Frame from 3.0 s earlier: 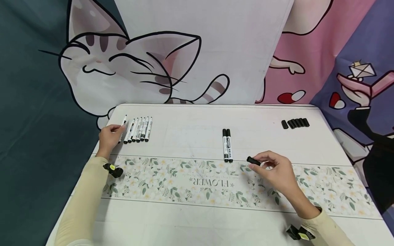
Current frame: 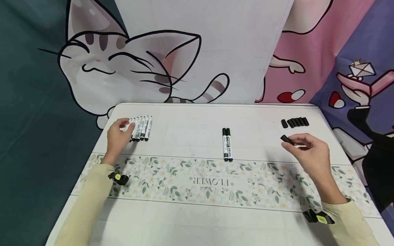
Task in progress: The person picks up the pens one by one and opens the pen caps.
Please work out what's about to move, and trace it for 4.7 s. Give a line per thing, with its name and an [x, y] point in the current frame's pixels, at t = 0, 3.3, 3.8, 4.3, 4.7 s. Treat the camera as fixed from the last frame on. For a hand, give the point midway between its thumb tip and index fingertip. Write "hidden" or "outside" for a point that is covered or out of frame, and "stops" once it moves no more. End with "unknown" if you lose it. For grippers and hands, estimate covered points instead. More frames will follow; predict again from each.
black pen cap: [287, 140] [309, 122] stops
left hand: [129, 121] [189, 164] [192, 164] [194, 162] [197, 159]
right hand: [288, 141] [313, 119] [316, 112] [312, 109] [302, 111]

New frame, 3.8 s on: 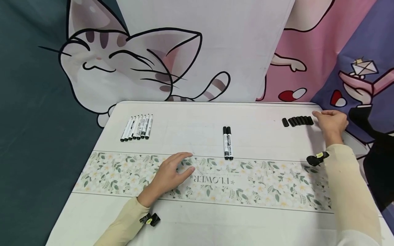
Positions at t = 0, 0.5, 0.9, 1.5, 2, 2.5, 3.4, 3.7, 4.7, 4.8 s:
left hand: [193, 163] [195, 161] [198, 157] [201, 150] [207, 144] [215, 141] [224, 142] stops
right hand: [317, 111] [313, 107] [303, 110] [287, 119] [274, 132] [262, 144] [247, 155] stops

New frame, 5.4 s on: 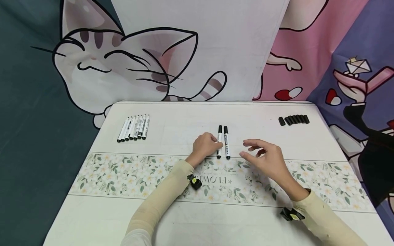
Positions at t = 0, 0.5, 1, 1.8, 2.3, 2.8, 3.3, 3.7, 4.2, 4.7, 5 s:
white marker pen: [219, 143] [216, 141] [217, 141] [222, 158] [221, 161] [221, 163] [221, 164] [221, 163] [217, 160] [214, 159] [210, 156]
black pen cap: [220, 129] [219, 126] [224, 127] [237, 158] [235, 161] [238, 160] [236, 160] [237, 159] [241, 150] [243, 150] [246, 148]
left hand: [219, 144] [216, 144] [218, 144] [222, 159] [220, 163] [224, 165] [226, 168] [226, 164] [220, 162] [217, 161] [213, 159]
right hand: [243, 148] [244, 141] [247, 135] [237, 154] [230, 163] [232, 162] [232, 163] [232, 162] [247, 158] [243, 153] [245, 149]

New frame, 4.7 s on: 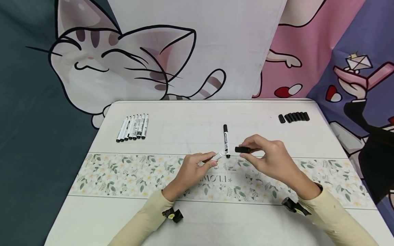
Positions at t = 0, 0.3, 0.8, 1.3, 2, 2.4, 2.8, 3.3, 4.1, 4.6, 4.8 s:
white marker pen: [214, 159] [209, 156] [192, 147] [154, 132] [120, 122] [113, 126] [114, 129] [115, 131] [117, 130] stops
black pen cap: [243, 150] [245, 147] [253, 142] [263, 141] [270, 143] [275, 143] [280, 144] [284, 147] [286, 148] [287, 144] [288, 141]
left hand: [217, 160] [212, 158] [194, 149] [153, 133] [118, 121] [111, 124] [111, 127] [113, 128] [115, 127] [113, 125] [111, 125]
right hand: [242, 152] [245, 148] [251, 145] [262, 143] [269, 144] [275, 145] [279, 146] [284, 149] [286, 149] [287, 145] [289, 142]

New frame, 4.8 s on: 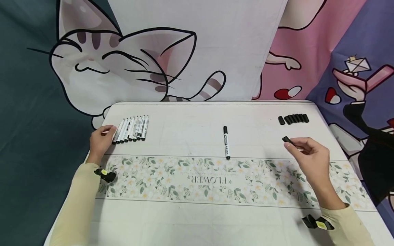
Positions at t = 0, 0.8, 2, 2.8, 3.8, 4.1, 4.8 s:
black pen cap: [288, 142] [297, 125] [310, 112] [313, 113] [311, 117] [310, 118] hidden
left hand: [111, 126] [128, 129] [163, 154] [178, 164] [183, 171] [184, 172] [183, 166]
right hand: [289, 143] [299, 126] [312, 111] [316, 113] [315, 116] [316, 116] [309, 112]

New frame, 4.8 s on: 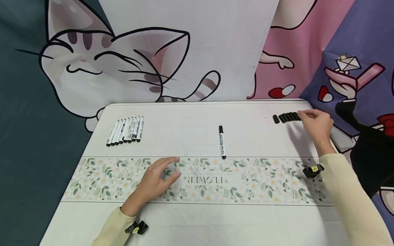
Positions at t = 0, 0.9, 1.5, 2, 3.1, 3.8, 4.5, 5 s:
white marker pen with black cap: [222, 142] [222, 142] [222, 142] [222, 142] [223, 141] [226, 137] [227, 146] [224, 157]
left hand: [179, 167] [195, 150] [209, 140] [221, 142] [222, 143] [224, 142] [222, 150] [218, 160]
right hand: [302, 111] [282, 128] [269, 143] [255, 155] [249, 160] [250, 157] [252, 148] [236, 154]

